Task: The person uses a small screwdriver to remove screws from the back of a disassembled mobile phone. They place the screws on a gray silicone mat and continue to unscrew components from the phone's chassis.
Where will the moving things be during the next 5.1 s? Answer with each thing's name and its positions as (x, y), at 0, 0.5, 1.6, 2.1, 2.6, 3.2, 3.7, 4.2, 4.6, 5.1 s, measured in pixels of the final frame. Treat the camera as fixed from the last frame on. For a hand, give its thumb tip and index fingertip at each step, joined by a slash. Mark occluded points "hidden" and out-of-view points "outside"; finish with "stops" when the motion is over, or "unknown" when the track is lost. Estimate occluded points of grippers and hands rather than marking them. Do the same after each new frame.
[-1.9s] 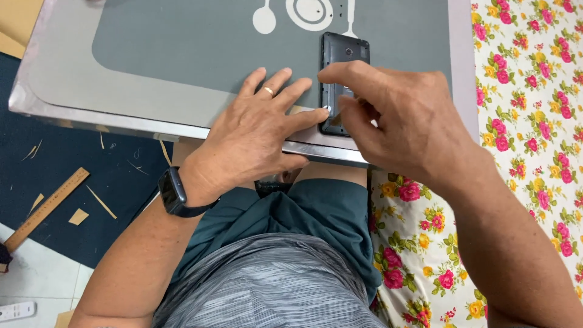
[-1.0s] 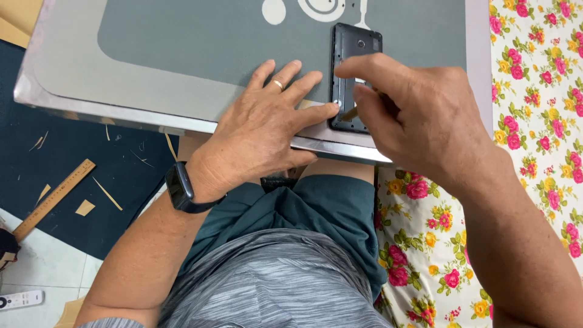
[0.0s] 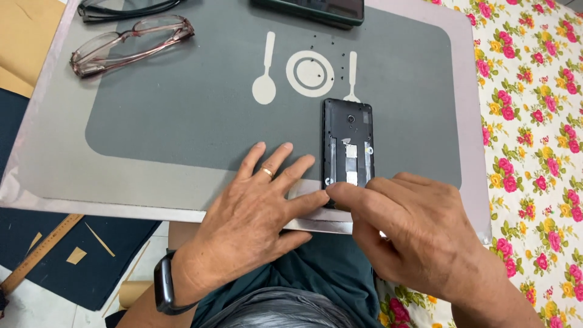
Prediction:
small brass screwdriver: hidden hidden hidden hidden hidden (375, 24) (361, 26) (371, 30) (388, 97) (383, 93)
left hand: (309, 233)/(333, 192) (310, 236)/(328, 195) (310, 237)/(329, 196) (309, 237)/(329, 198) (306, 239)/(330, 197) (326, 184)/(327, 160) (341, 164)/(339, 132) (338, 153)/(328, 138) (332, 155)/(311, 153) (328, 176)/(329, 152)
right hand: (365, 200)/(334, 195) (347, 211)/(338, 201) (348, 205)/(330, 205) (349, 204)/(328, 204) (361, 196)/(351, 184) (380, 12)/outside (366, 13)/outside (376, 14)/outside (394, 77)/(398, 65) (389, 76)/(391, 66)

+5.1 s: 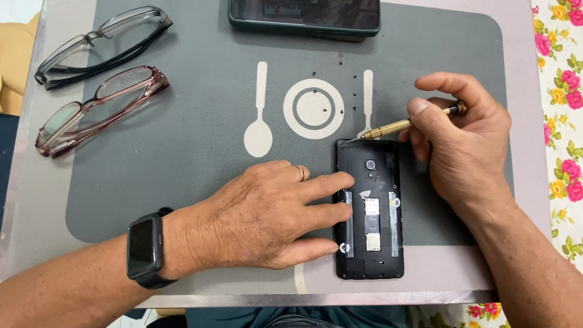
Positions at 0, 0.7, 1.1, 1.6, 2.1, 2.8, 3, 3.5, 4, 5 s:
small brass screwdriver: (406, 123) (402, 124) (400, 126) (399, 126) (401, 125) (411, 117) (423, 108) (440, 100) (446, 105) (441, 106)
right hand: (414, 101)/(417, 88) (410, 101)/(414, 88) (407, 105)/(412, 89) (404, 108)/(413, 91) (406, 106)/(413, 89) (420, 89)/(422, 81) (434, 83)/(437, 77) (453, 83)/(456, 64) (461, 91)/(466, 57) (455, 90)/(461, 61)

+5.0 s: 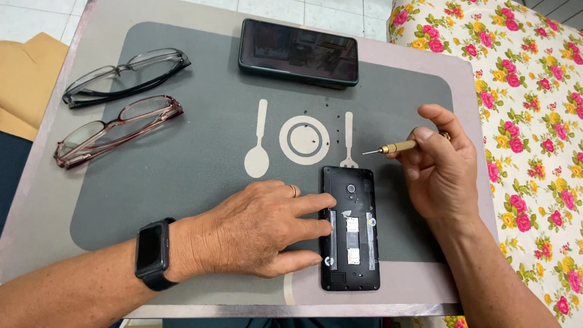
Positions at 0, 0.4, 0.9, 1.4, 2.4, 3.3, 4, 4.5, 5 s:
small brass screwdriver: (407, 145) (404, 144) (400, 145) (386, 151) (378, 158) (379, 158) (372, 160) (389, 153) (402, 169)
left hand: (319, 258)/(318, 234) (317, 256)/(319, 233) (318, 257)/(319, 233) (317, 254)/(319, 232) (320, 254)/(322, 232) (320, 197)/(322, 172) (320, 172)/(318, 177) (303, 167)/(306, 176) (306, 179)/(305, 186)
right hand: (417, 133)/(421, 112) (417, 127)/(419, 114) (413, 124)/(410, 120) (396, 130)/(393, 128) (383, 141)/(383, 135) (386, 138)/(385, 136) (377, 142)/(376, 133) (393, 142)/(393, 125) (429, 148)/(427, 159)

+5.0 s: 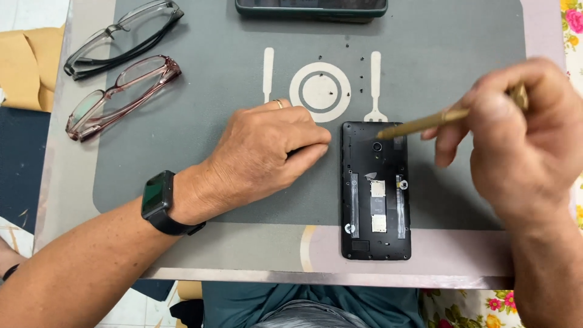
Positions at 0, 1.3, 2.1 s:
small brass screwdriver: (442, 118) outside (437, 130)
right hand: (481, 86)/(478, 103) outside (433, 120)/(460, 98)

